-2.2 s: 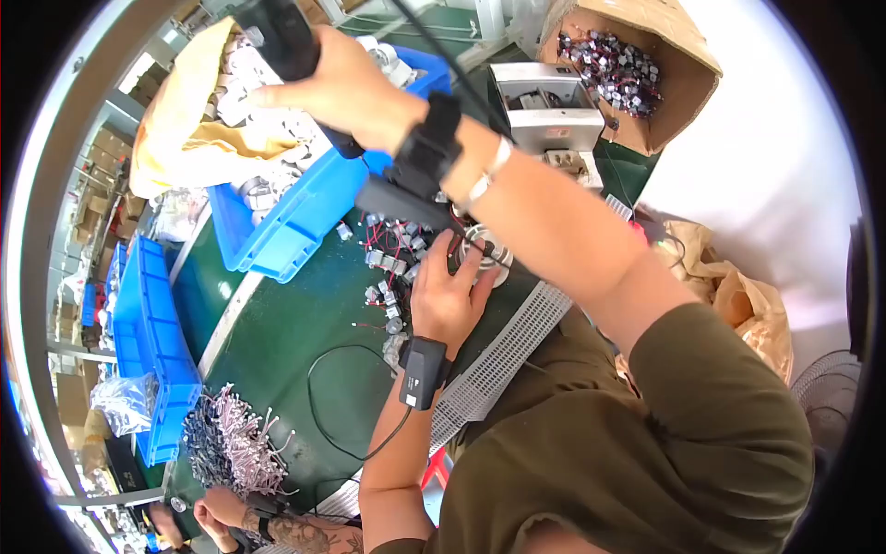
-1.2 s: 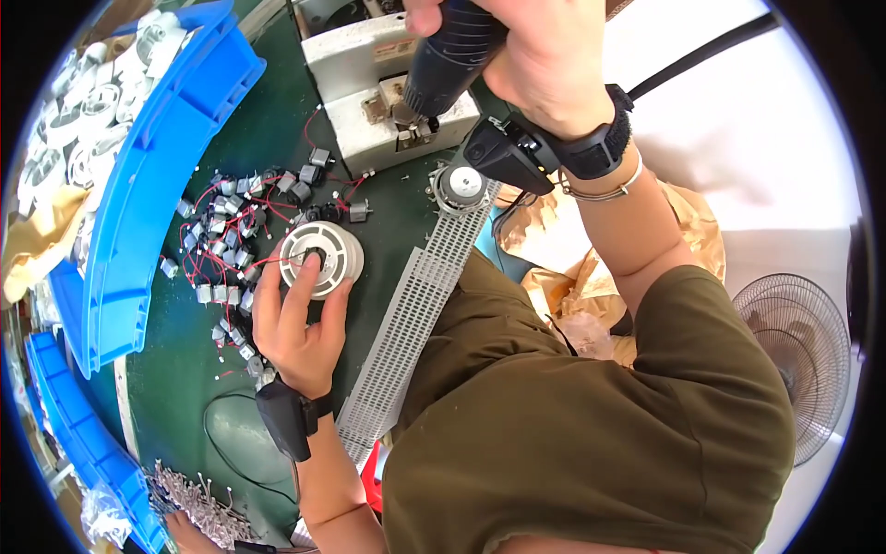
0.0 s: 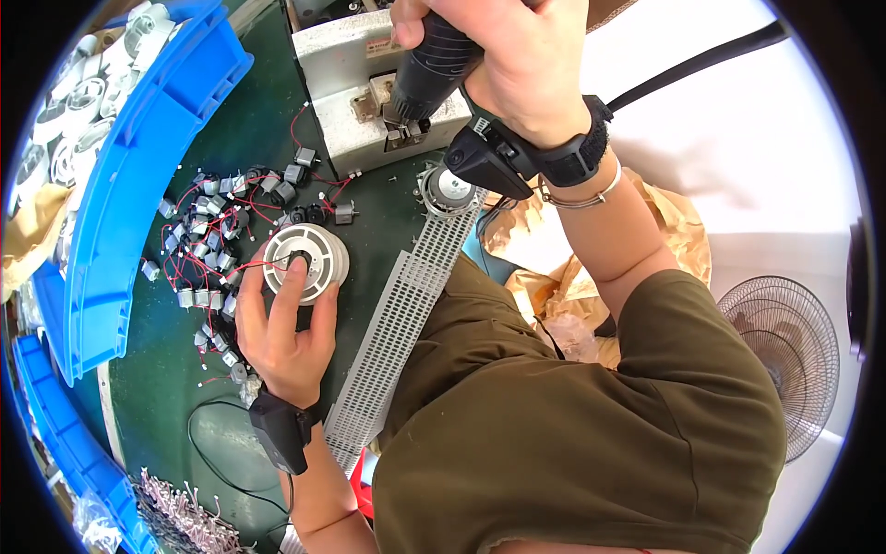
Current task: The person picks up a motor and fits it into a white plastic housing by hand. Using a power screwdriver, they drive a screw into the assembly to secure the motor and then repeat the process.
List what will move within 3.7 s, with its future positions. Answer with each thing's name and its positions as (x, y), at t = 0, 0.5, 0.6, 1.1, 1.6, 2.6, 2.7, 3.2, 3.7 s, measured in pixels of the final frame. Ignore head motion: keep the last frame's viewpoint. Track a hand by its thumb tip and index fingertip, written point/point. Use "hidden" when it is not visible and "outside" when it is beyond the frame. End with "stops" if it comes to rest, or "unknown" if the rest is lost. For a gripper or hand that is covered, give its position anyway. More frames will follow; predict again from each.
black power screwdriver: (432, 66) (469, 70) (436, 86) (358, 121) (376, 121) (391, 118) (392, 120) (378, 112) (379, 111)
round white plastic housing: (300, 260) (302, 254) (303, 252) (307, 248) (310, 249) (287, 247) (287, 247) (306, 255) (308, 248)
left hand: (321, 286)/(300, 259) (324, 278)/(302, 256) (324, 276)/(301, 256) (332, 270)/(308, 253) (335, 272)/(309, 250) (324, 275)/(309, 275) (323, 278)/(308, 278) (340, 284)/(301, 260) (337, 276)/(310, 256)
right hand: outside outside outside (128, 174)/(139, 127) (167, 219)/(135, 97) unknown

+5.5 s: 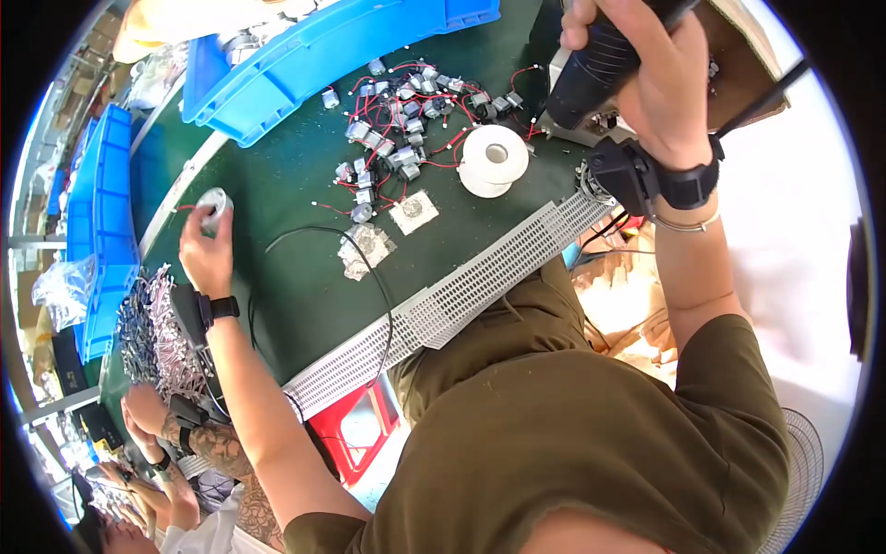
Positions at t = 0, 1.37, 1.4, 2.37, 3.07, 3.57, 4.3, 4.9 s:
black power screwdriver: (602, 62) outside outside outside outside outside (647, 102) (625, 101)
round white plastic housing: (212, 209) hidden hidden (232, 204) (232, 204) hidden hidden hidden
round white plastic housing: hidden outside outside (499, 159) (499, 154) (503, 155) (486, 163) (495, 156)
small motor with red wires: hidden (457, 154) (469, 154) (514, 128) (499, 154) (503, 155) (486, 161) (495, 155)
left hand: (229, 203)/(213, 201) outside outside (511, 206)/(489, 115) (509, 190)/(483, 121) (496, 185)/(497, 151) (481, 194)/(491, 159) (500, 189)/(501, 154)
right hand: (683, 12)/(657, 1) (469, 143)/(444, 124) (481, 145)/(456, 125) (530, 144)/(520, 114) (510, 73)/(514, 47) unknown

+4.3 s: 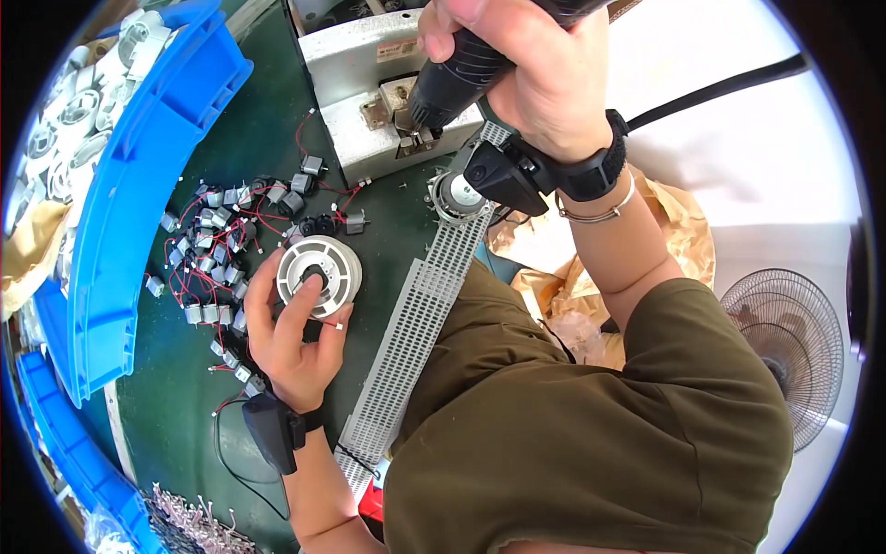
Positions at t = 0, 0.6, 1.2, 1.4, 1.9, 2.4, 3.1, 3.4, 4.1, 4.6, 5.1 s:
black power screwdriver: (464, 69) (422, 106) (369, 143) (374, 146) (374, 142) (373, 144) (357, 159) (348, 165) (364, 138) (345, 159) (327, 182)
round white plastic housing: (316, 276) (318, 267) (327, 260) (326, 260) (319, 273) (320, 270) (320, 270) (320, 270) (321, 275) (322, 270) (315, 276)
small motor with red wires: (314, 274) (317, 266) (325, 260) (324, 260) (317, 270) stops
left hand: (334, 303)/(315, 275) (348, 289)/(320, 268) (358, 284)/(327, 267) (356, 284)/(326, 267) (321, 283)/(289, 262) (320, 273)/(305, 265) (262, 304)/(260, 282) (263, 302)/(260, 284) (315, 279)/(297, 254) (343, 271)/(307, 250) (236, 306)/(239, 276)
right hand: (447, 12)/outside (318, 14)/outside (208, 202)/(120, 66) (216, 185)/(198, 48) (159, 172)/(174, 21) (158, 191)/(144, 45) (230, 214)/(115, 86) (225, 222)/(108, 81) (94, 172)/(141, 19) (119, 198)/(145, 36) (187, 216)/(123, 66)

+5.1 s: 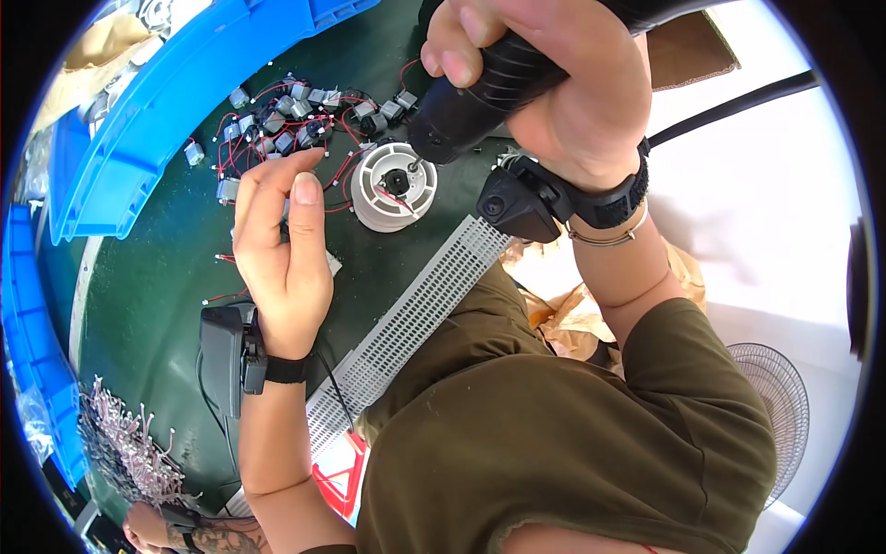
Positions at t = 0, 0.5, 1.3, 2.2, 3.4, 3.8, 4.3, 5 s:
black power screwdriver: (498, 83) (466, 93) (559, 42) hidden hidden hidden hidden (642, 75)
round white plastic housing: (396, 181) (396, 186) (115, 317) (121, 341) stops
small motor with red wires: (396, 181) (396, 183) (115, 317) (121, 341) stops
small motor with red wires: hidden hidden hidden (224, 172) (473, 82) (405, 181) (397, 181) (389, 182)
left hand: (305, 178)/(314, 157) (397, 240)/(388, 183) (129, 311)/(113, 308) (253, 177)/(238, 157) (393, 215)/(362, 143) (409, 217)/(375, 159) (409, 221)/(397, 181) (381, 215)/(377, 183)
right hand: (470, 11)/outside (408, 67)/outside outside (384, 85)/outside (455, 116)/(443, 78) (400, 197)/(381, 173) unknown

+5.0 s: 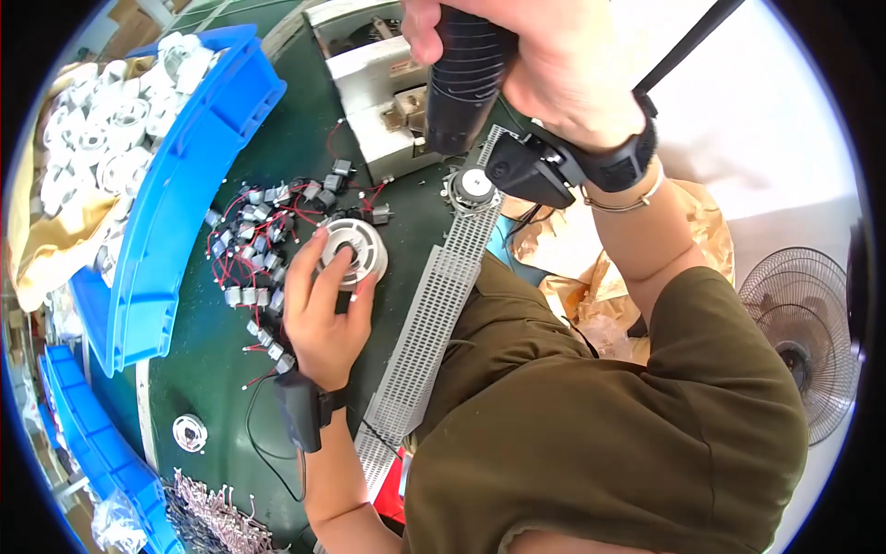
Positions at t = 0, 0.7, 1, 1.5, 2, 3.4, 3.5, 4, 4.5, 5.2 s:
black power screwdriver: (465, 76) (461, 68) (471, 92) (342, 160) (351, 162) (318, 87) (287, 80) (106, 115) stops
round white plastic housing: (349, 252) (353, 257) (351, 254) (358, 248) (360, 246) (192, 426) stops
small motor with red wires: (347, 252) (351, 256) (349, 254) (355, 248) (358, 246) (192, 425) stops
small motor with red wires: hidden hidden hidden hidden hidden (240, 291) (234, 293) (188, 280) (281, 242) (362, 183)
left hand: (363, 275)/(345, 252) (366, 283)/(349, 256) (363, 278)/(346, 255) (375, 268)/(356, 249) (379, 270)/(357, 249) (250, 284)/(234, 299) (242, 288)/(230, 298) (188, 276)/(180, 272) (98, 262)/(105, 256) (362, 284)/(344, 266)
right hand: outside outside (436, 4)/outside (200, 123)/(212, 56) (219, 139)/(221, 77) (205, 70)/(225, 30) (216, 46)/outside (267, 290)/(248, 266) (292, 270)/(267, 238) (370, 206)/(348, 167)

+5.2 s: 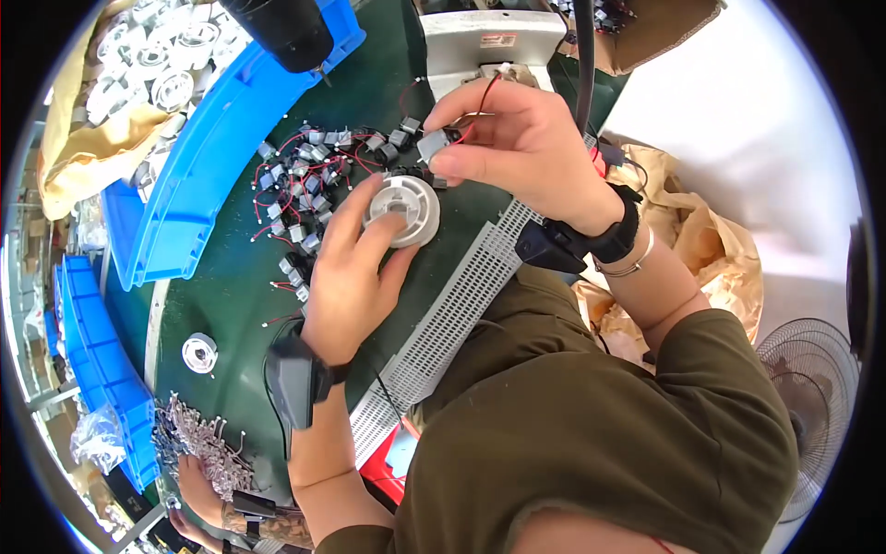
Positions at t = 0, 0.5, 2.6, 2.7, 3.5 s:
black power screwdriver: (284, 28) (284, 28) (551, 52) (550, 53) (556, 61)
small motor with red wires: (433, 145) (406, 184) (400, 215) stops
left hand: (407, 245)/(394, 223) (428, 229)/(385, 175) (406, 245)/(401, 212) stops
right hand: (437, 169)/(422, 127) (423, 194)/(404, 163) outside outside outside

